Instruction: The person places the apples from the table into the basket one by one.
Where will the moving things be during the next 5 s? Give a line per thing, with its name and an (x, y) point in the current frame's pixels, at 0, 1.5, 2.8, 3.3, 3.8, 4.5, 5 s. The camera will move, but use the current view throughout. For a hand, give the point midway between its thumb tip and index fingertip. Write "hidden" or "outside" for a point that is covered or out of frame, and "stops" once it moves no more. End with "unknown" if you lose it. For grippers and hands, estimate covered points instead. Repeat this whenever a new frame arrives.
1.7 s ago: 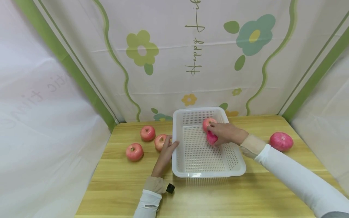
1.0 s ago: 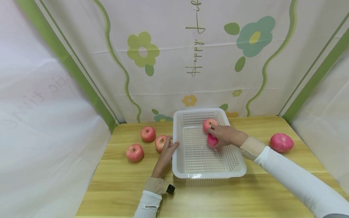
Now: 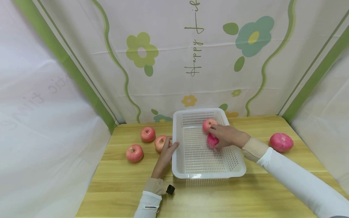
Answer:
right hand: (213, 143) (230, 138) (282, 138) (283, 140) (279, 140) stops

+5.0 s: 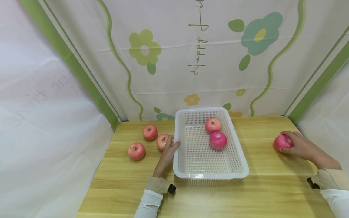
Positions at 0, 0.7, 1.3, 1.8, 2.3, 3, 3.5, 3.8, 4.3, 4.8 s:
large magenta apple: (285, 144) (285, 143) (285, 142) (283, 141) (279, 137) (270, 134) (264, 133) (260, 133) (254, 135) (247, 136)
right hand: (284, 142) (284, 142) (284, 142) (281, 141) (277, 138) (267, 136) (260, 135) (257, 135) (250, 138) (244, 140)

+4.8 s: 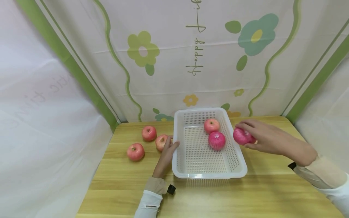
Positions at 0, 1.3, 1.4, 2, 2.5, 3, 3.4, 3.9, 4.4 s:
large magenta apple: (244, 136) (229, 146) (228, 147) (226, 152) (224, 152) (222, 154) (221, 157) (221, 159) (220, 160)
right hand: (242, 139) (226, 149) (226, 150) (224, 155) (222, 156) (220, 157) (219, 162) stops

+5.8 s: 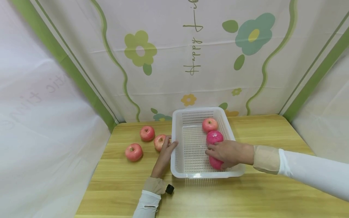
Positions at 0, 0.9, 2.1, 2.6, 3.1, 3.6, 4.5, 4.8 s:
right hand: (215, 163) (218, 156) (237, 140) (240, 134) (240, 131) (235, 129) (229, 131) (228, 132)

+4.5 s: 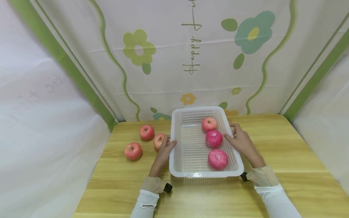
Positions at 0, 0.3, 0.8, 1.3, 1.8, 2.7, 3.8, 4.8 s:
pale red-yellow apple: (160, 142) (160, 142) (160, 142) (160, 142) (162, 142) (162, 142) (161, 137) (169, 138)
left hand: (175, 140) (175, 140) (175, 139) (165, 134) (165, 138) (166, 141) (165, 138) (173, 139)

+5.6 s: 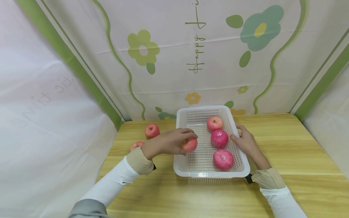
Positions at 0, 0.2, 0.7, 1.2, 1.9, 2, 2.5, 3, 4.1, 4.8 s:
pale red-yellow apple: (189, 144) (192, 147) (196, 150) (198, 154) (200, 161) stops
left hand: (192, 148) (195, 152) (199, 155) (202, 159) (203, 166) (203, 167) (204, 169) (204, 169) (205, 155) (196, 143)

